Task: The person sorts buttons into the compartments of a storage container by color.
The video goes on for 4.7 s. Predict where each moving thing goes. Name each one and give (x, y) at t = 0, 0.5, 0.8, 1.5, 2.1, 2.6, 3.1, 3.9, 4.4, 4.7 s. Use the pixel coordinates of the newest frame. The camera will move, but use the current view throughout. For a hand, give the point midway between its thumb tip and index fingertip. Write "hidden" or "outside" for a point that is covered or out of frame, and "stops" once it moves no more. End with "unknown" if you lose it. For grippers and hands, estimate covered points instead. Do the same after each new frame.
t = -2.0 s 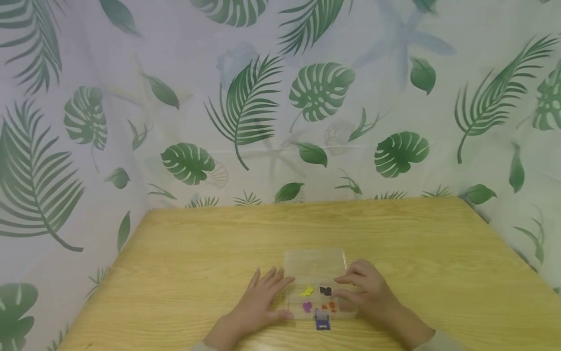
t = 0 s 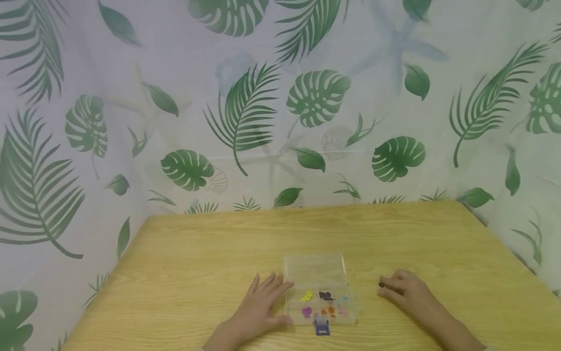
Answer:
small dark button: (381, 285) (380, 285) (379, 285) (384, 265) (391, 239) (391, 239) (391, 239) (391, 239) (390, 220) (390, 228)
right hand: (378, 277) (377, 277) (377, 277) (379, 276) (381, 274) (390, 254) (394, 240) (393, 227) (386, 222) (385, 227)

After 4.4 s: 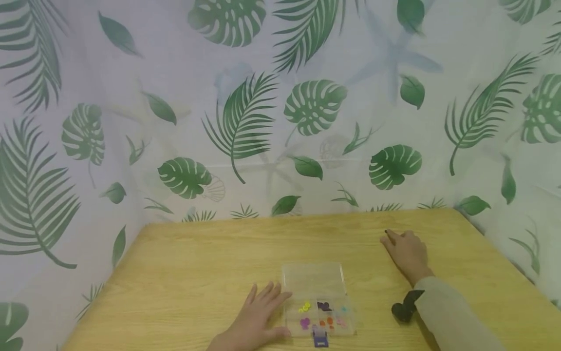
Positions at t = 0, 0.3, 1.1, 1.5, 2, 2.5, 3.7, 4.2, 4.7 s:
small dark button: (386, 231) (386, 239) (385, 271) (389, 294) (391, 311) (387, 304) hidden (382, 306) (376, 309)
right hand: (383, 229) (383, 234) (374, 256) (375, 273) (377, 287) (377, 289) (375, 287) (373, 297) (371, 301)

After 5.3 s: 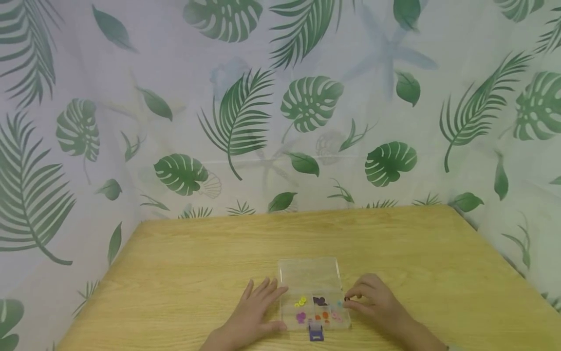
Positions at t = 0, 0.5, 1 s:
small dark button: (347, 298) (328, 291) (326, 290)
right hand: (349, 291) (331, 287) (328, 285)

